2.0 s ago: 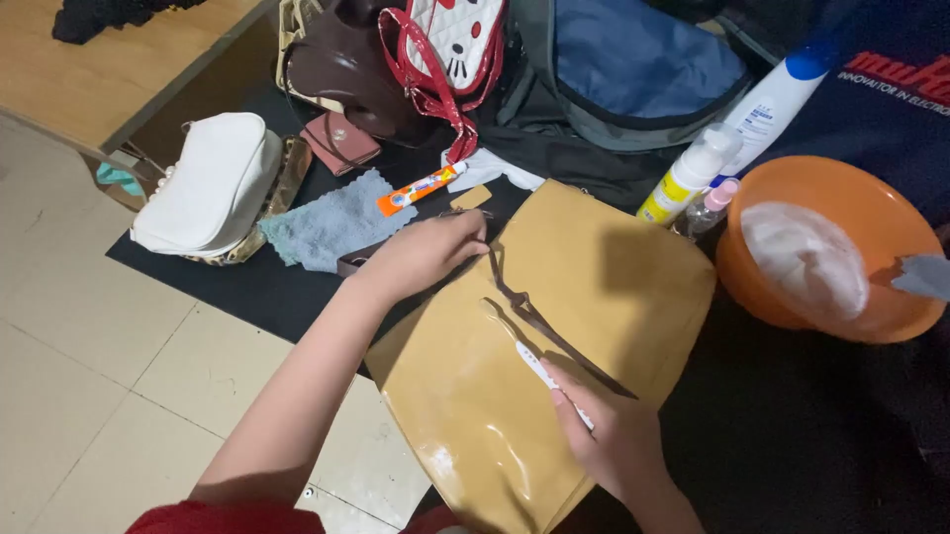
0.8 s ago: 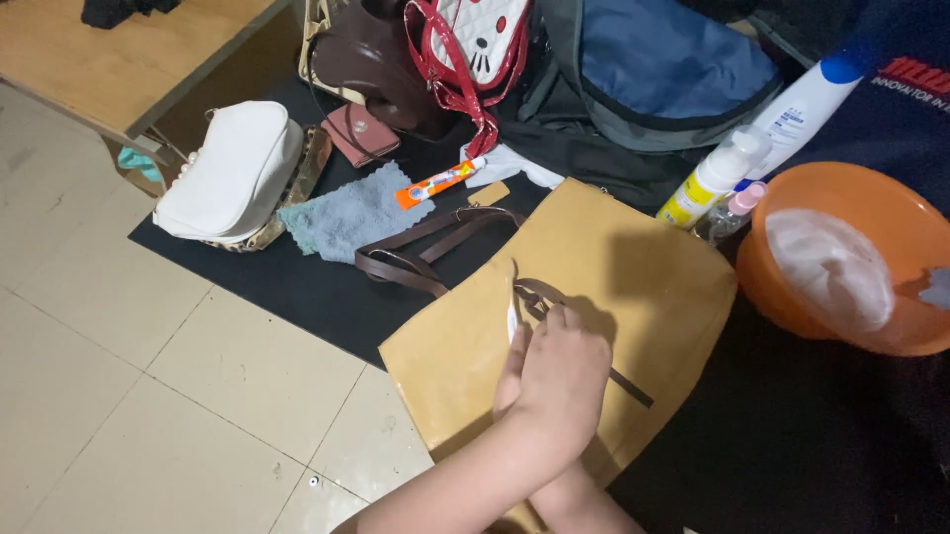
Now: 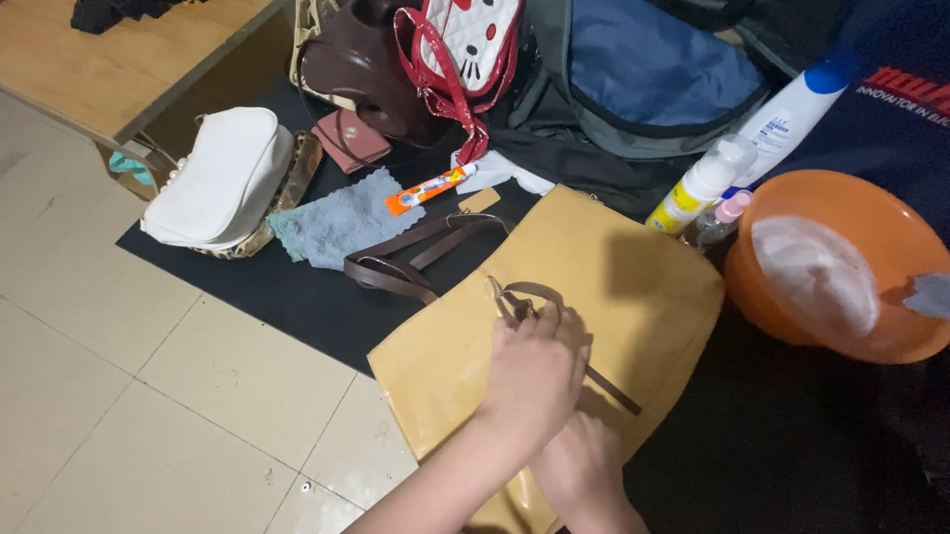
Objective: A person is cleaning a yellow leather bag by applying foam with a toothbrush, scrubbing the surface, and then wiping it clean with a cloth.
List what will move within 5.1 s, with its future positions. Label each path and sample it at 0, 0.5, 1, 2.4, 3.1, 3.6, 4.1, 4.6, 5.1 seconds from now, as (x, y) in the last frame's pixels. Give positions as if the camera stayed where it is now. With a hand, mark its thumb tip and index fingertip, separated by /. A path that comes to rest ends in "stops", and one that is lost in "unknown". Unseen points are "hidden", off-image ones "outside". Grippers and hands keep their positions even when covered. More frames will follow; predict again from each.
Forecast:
white toothbrush: (512, 319) (528, 345) (529, 345) (439, 319) (451, 321) (436, 312) (454, 323) (448, 318) (459, 324)
left hand: (582, 345)/(569, 320) (551, 344)/(563, 305) (561, 359)/(528, 364) (432, 338)/(421, 345) (431, 342)/(436, 339) (425, 342)/(422, 337) (447, 348)/(430, 349) (429, 361)/(434, 339) (425, 361)/(439, 339)
right hand: (536, 427)/(541, 437) (553, 355)/(564, 316) (594, 317)/(580, 312) stops

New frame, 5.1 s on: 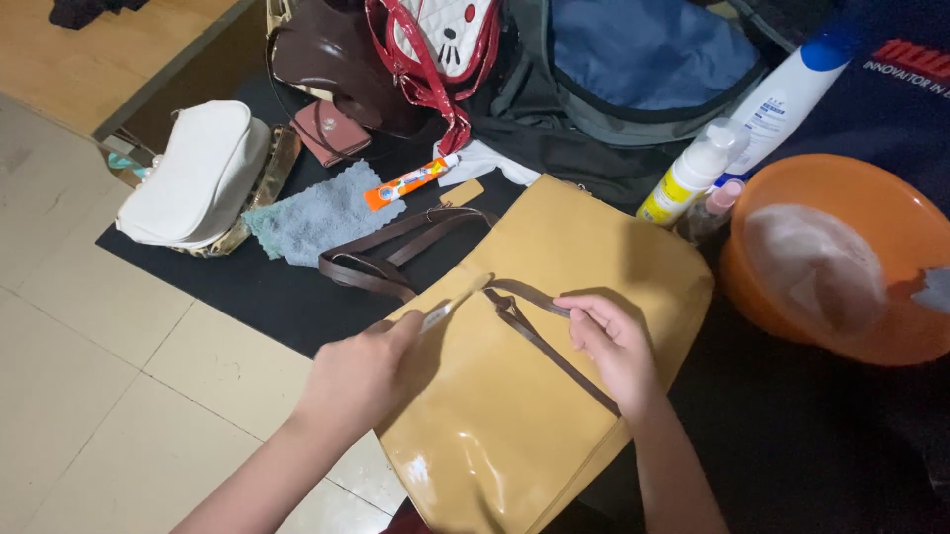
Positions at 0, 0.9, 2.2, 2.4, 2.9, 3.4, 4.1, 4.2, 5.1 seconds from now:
white toothbrush: (430, 320) (438, 339) (446, 322) (429, 312) (428, 308) (431, 310) (437, 312) (434, 309) (440, 314)
left hand: (394, 359)/(409, 337) (395, 390)/(409, 373) (415, 358)/(426, 320) (392, 369)/(418, 306) (388, 361)/(429, 306) (405, 358)/(431, 311) (409, 362)/(430, 319) (412, 360)/(431, 313) (423, 360)/(433, 324)

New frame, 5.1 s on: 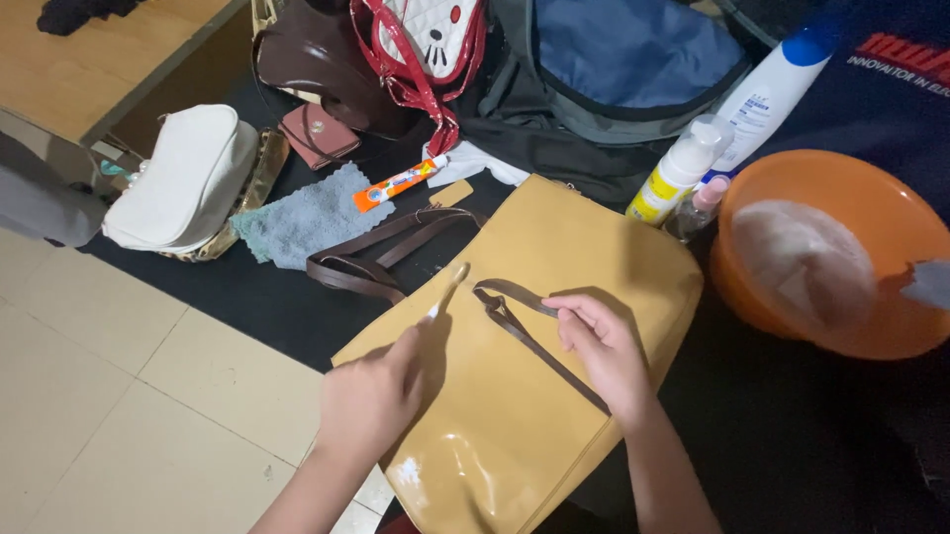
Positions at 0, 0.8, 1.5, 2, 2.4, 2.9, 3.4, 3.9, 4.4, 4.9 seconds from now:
white toothbrush: (429, 317) (429, 321) (429, 325) (439, 319) (440, 326) (435, 316) (426, 315) (431, 314) (431, 312) (397, 298)
left hand: (412, 364)/(422, 327) (417, 371)/(425, 333) (416, 360)/(430, 328) (424, 359)/(437, 324) (426, 351)/(434, 333) (419, 361)/(434, 322) (413, 362)/(425, 321) (415, 351)/(429, 319) (416, 352)/(423, 327) (382, 349)/(384, 331)

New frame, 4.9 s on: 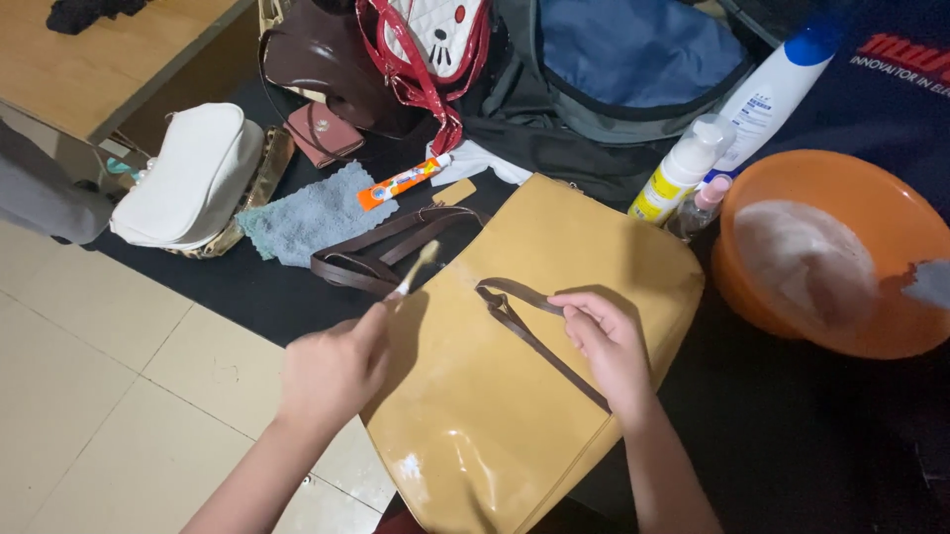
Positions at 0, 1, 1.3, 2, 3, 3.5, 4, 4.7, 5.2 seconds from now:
white toothbrush: (396, 295) (404, 310) (409, 321) (425, 340) (426, 363) (462, 402) (488, 339) (473, 315) (474, 309)
left hand: (381, 345)/(383, 327) (400, 356)/(410, 323) (391, 359)/(409, 338) (404, 372)/(419, 346) (417, 406)/(427, 364) (481, 485)/(463, 385) (380, 428)/(357, 449) (422, 529)/(404, 413) (447, 529)/(420, 418)
right hand: (570, 311)/(550, 300) (569, 309)/(547, 303) (568, 308)/(548, 302) (568, 309)/(548, 301) (493, 424)/(484, 407) (464, 439)/(462, 382) (511, 368)/(495, 335) (496, 335)/(474, 314) (494, 332)/(472, 310)

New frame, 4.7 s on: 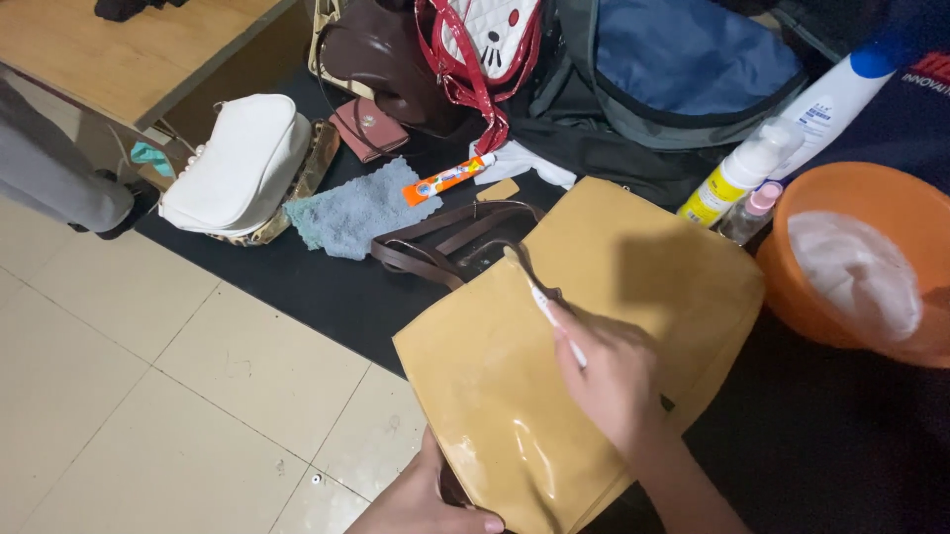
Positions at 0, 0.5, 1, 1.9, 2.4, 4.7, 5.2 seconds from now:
white toothbrush: (545, 307) (542, 302) (525, 312) (529, 342) (553, 354) (884, 287) (925, 338)
left hand: (505, 517)/(465, 404) (525, 519)/(480, 410) (509, 515)/(507, 508) (504, 525)/(518, 495) (500, 528)/(515, 493) unknown
right hand: (568, 328)/(547, 306) (562, 326)/(541, 303) (545, 341)/(521, 315) (556, 364)/(529, 333) (581, 374)/(553, 348) (876, 290)/(875, 296) outside

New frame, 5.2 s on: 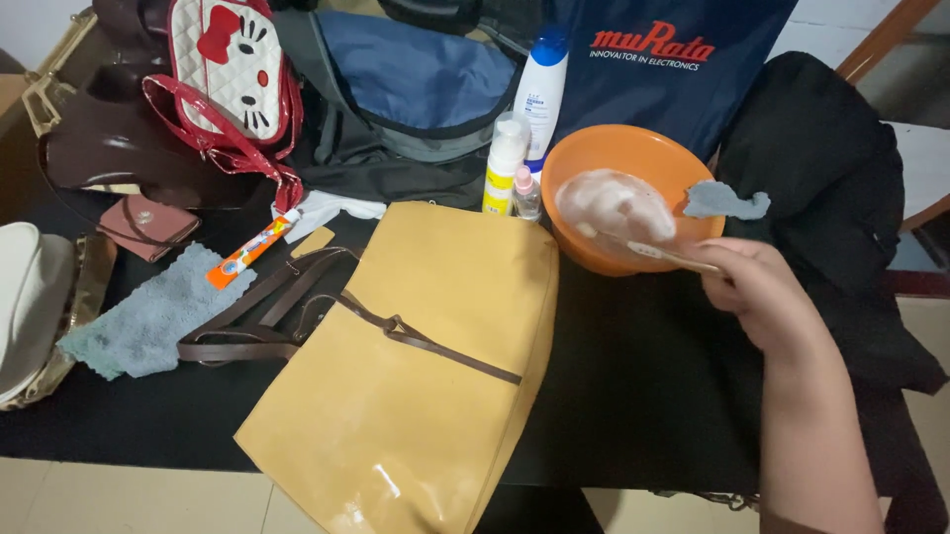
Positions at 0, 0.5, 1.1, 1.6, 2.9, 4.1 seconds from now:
white toothbrush: (650, 252) (480, 368) (424, 437) (425, 396) (653, 218) (691, 244)
yellow leather bag with brown straps: hidden (418, 367) (425, 363) (416, 363) (398, 369) (400, 368)
right hand: (688, 246)/(690, 270) (515, 377)/(509, 373) (460, 452)/(461, 445) (458, 408)/(469, 412) (677, 233)/(675, 216) (709, 239)/(720, 252)

